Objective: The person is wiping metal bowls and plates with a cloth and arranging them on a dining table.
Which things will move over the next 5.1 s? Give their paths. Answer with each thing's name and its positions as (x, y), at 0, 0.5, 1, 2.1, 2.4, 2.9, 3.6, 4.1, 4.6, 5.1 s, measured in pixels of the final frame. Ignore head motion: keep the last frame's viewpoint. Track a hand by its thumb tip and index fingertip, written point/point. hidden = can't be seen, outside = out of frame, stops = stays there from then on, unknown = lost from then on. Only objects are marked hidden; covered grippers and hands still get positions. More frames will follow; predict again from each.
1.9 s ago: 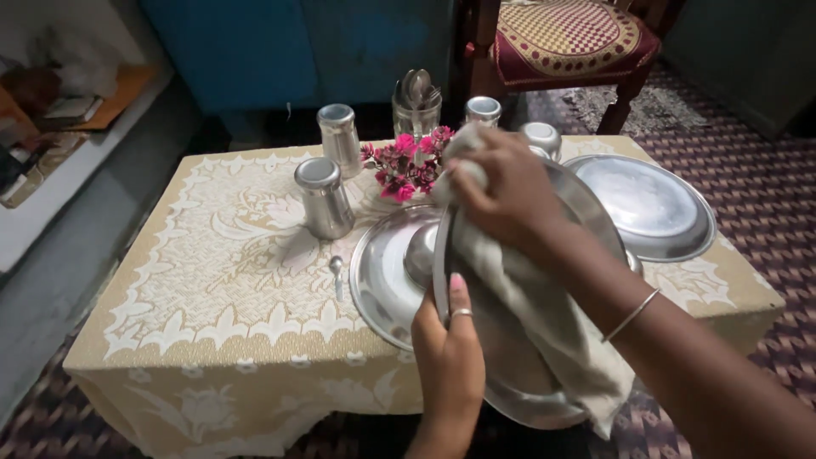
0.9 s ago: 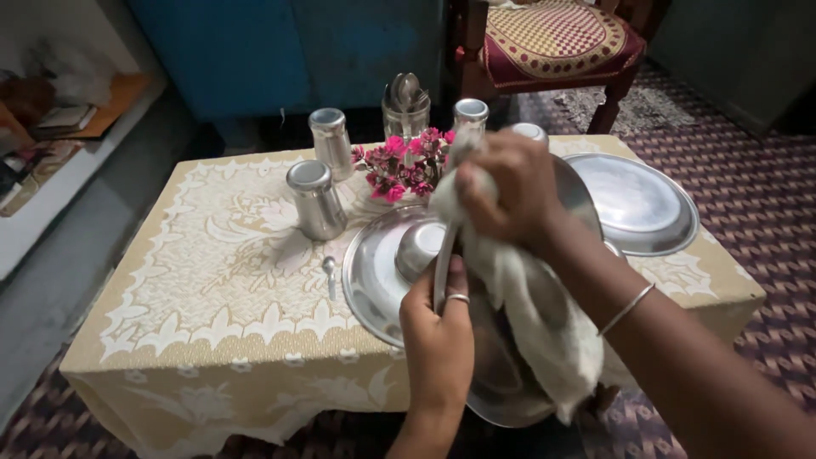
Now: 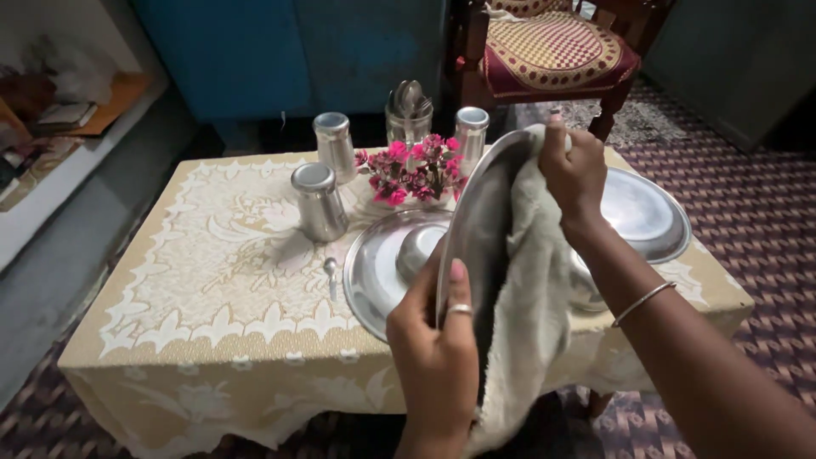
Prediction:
round steel plate: (500, 274) (535, 288) (513, 271) (531, 259) (500, 219) (516, 255) (466, 273) (487, 243) (481, 221) (460, 210)
off-white wiping cloth: (529, 280) (536, 311) (545, 281) (530, 278) (520, 250) (516, 268) (517, 261) (518, 260) (520, 232) (540, 311)
left hand: (456, 265)/(461, 246) (469, 275)/(482, 261) (468, 274)/(473, 260) (469, 245)/(475, 243) (450, 232)/(446, 196) (461, 246)/(461, 230) (445, 227)/(461, 212) (455, 210)/(452, 190) (439, 219)/(443, 190) (373, 227)/(394, 239)
right hand: (553, 119)/(543, 162) (460, 197)/(464, 197) (579, 117)/(571, 141) (495, 139)/(489, 144) (592, 82)/(567, 119) (495, 146)/(483, 136) (496, 141)/(501, 141) (561, 88)/(549, 123) (583, 73)/(566, 122) (556, 158)/(553, 192)

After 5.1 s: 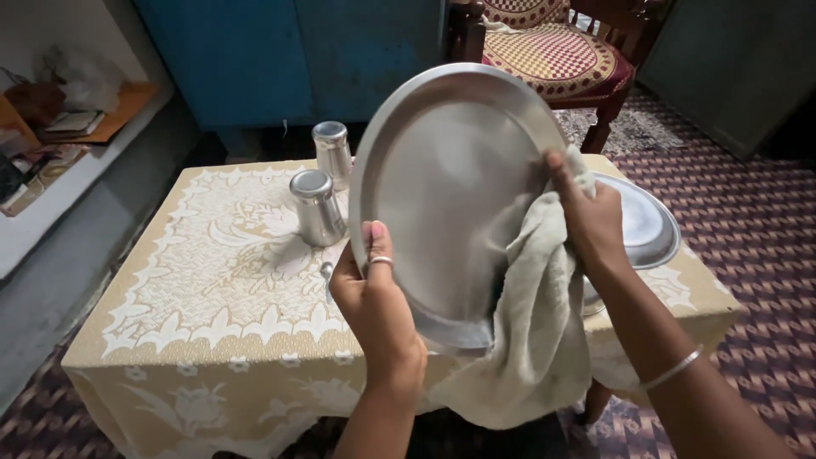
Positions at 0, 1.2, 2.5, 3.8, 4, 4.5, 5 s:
round steel plate: (459, 210) (508, 167) (437, 214) (469, 271) (464, 273) (480, 245) (492, 273)
off-white wiping cloth: (535, 312) (599, 199) (520, 286) (515, 259) (509, 282) (522, 250) (555, 270)
left hand: (374, 225)/(394, 237) (478, 215)/(493, 197) (340, 184)/(371, 214) (437, 230)/(438, 280) (434, 227)/(443, 240) (456, 217)/(469, 241) (494, 197)/(506, 213)
right hand: (555, 162)/(551, 195) (536, 185)/(513, 182) (504, 194)/(512, 164) (476, 111)/(467, 131) (430, 152)/(427, 140) (546, 71)/(525, 108) (482, 145)/(473, 138)

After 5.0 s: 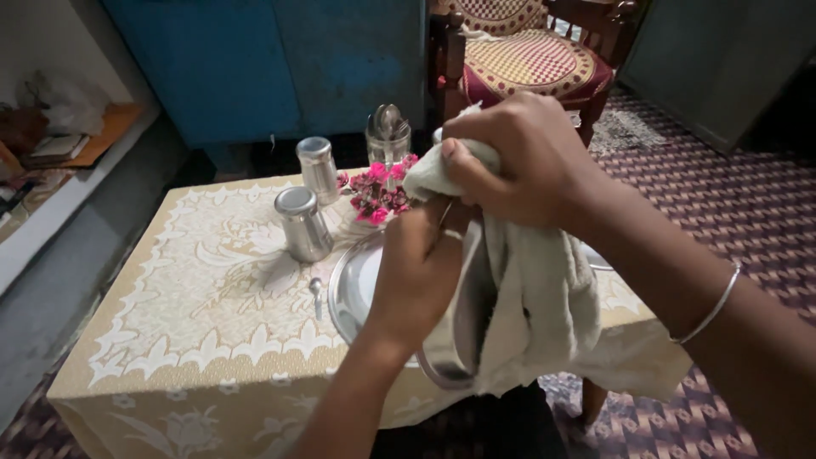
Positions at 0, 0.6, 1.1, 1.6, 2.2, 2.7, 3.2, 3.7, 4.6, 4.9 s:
round steel plate: (469, 274) (468, 266) (489, 235) (486, 245) (479, 274) (470, 256) (466, 213) (496, 207) (461, 199) (421, 172)
off-white wiping cloth: (529, 268) (522, 257) (530, 242) (537, 247) (543, 269) (538, 252) (516, 229) (540, 230) (451, 202) (517, 257)
left hand: (465, 201)/(479, 216) (450, 201)/(454, 239) (462, 204)/(470, 242) (457, 221)/(463, 265) (485, 178)/(502, 183) (465, 176)/(472, 180) (453, 143)/(466, 159) (467, 152)/(458, 188) (379, 168)/(408, 176) (326, 155)/(354, 171)
right hand: (452, 152)/(445, 147) (480, 105)/(470, 97) (572, 56)/(547, 75) (526, 80)/(506, 78) (474, 133)/(471, 133) (470, 102)/(475, 114) (530, 40)/(513, 76) (558, 38)/(535, 71) (441, 213)/(443, 163) (518, 131)/(518, 97)

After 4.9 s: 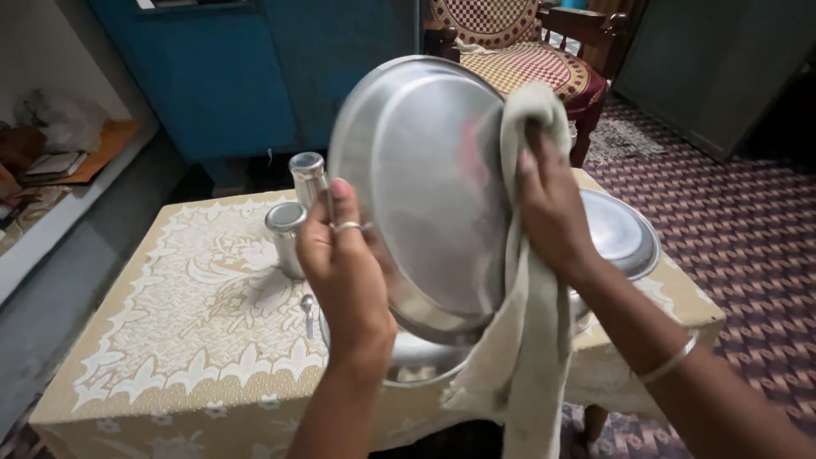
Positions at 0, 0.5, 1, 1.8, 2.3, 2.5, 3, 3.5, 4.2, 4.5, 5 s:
round steel plate: (431, 198) (449, 219) (489, 248) (520, 176) (520, 306) (495, 328) (460, 281) (485, 288) (503, 287) (458, 271) (496, 266)
off-white wiping cloth: (529, 280) (525, 272) (489, 247) (560, 313) (638, 312) (634, 320) (493, 335) (501, 307) (502, 316) (489, 327) (485, 324)
left hand: (336, 182)/(363, 197) (382, 207)/(409, 224) (451, 196)/(457, 209) (392, 177)/(419, 201) (398, 273)/(421, 274) (410, 265)/(425, 259) (367, 258)/(380, 253) (406, 261)/(423, 249) (430, 265)/(437, 241) (375, 263)/(394, 243) (411, 241)/(429, 225)
right hand: (528, 153)/(528, 119) (517, 157)/(519, 116) (484, 205)/(474, 149) (650, 158)/(610, 149) (662, 198)/(630, 209) (615, 207)/(603, 238) (474, 368)/(449, 332) (443, 292)/(437, 263) (463, 294)/(464, 272) (496, 383)/(490, 370) (466, 326)/(456, 278)

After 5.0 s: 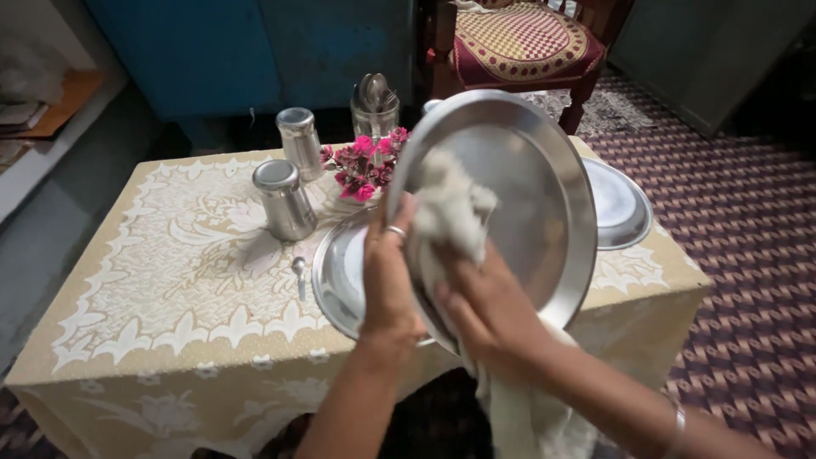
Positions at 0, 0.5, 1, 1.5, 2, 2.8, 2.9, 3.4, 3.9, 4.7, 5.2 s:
round steel plate: (493, 227) (498, 228) (435, 207) (524, 256) (524, 250) (528, 238) (528, 236) (514, 261) (524, 269) (519, 262) (517, 274)
off-white wiping cloth: (478, 287) (550, 260) (501, 291) (531, 275) (534, 257) (543, 234) (542, 240) (542, 242) (531, 270) (541, 244) (541, 276)
left hand: (403, 198)/(423, 181) (426, 201)/(431, 175) (342, 186)/(362, 158) (494, 221)/(507, 198) (495, 209)/(503, 176) (510, 240)/(522, 180) (518, 237)/(528, 177) (482, 234)/(498, 197) (479, 251)/(484, 204) (486, 250)/(498, 201) (480, 231)/(480, 211)
right hand: (458, 289)/(449, 239) (515, 193)/(519, 145) (524, 306)/(507, 290) (531, 137)/(501, 111) (521, 123)/(497, 100) (620, 76)/(578, 98) (633, 85)/(585, 107) (560, 116)/(546, 108) (547, 123)/(513, 124) (557, 119)/(520, 123) (543, 132)/(523, 128)

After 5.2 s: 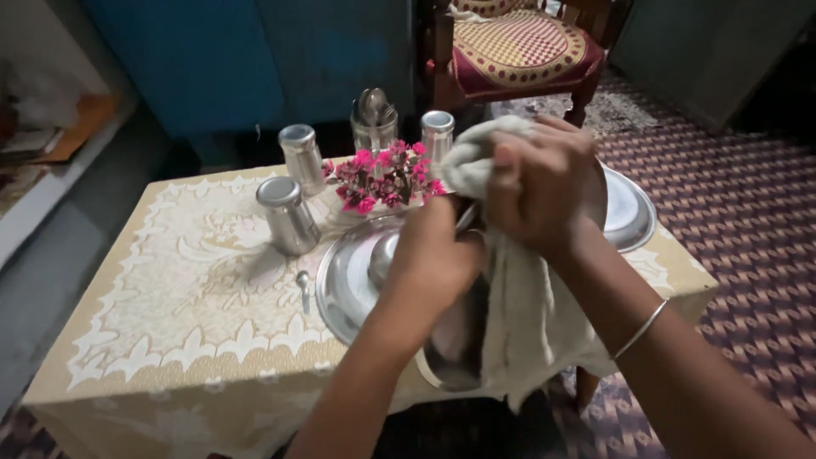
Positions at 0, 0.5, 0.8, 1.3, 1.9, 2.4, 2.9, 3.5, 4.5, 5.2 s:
round steel plate: (504, 274) (497, 255) (515, 275) (490, 270) (505, 256) (518, 240) (517, 243) (528, 240) (534, 252) (521, 190)
off-white wiping cloth: (525, 274) (523, 261) (540, 274) (548, 251) (533, 252) (533, 268) (555, 224) (552, 228) (548, 246) (555, 297)
left hand: (468, 233)/(467, 214) (468, 219)/(470, 208) (482, 254)/(489, 232) (474, 233)/(488, 213) (488, 218)/(500, 186) (494, 223)/(492, 191) (499, 204)/(525, 164) (509, 213)/(513, 174) (502, 226)/(508, 203) (467, 163)/(478, 164)
right hand: (517, 134)/(502, 131) (577, 79)/(551, 109) (516, 143)/(508, 156) (545, 119)/(527, 130) (579, 93)/(554, 120) (619, 105)/(588, 141) (616, 58)/(581, 84) (606, 68)/(564, 93) (539, 113)/(518, 125) (627, 128)/(601, 191)

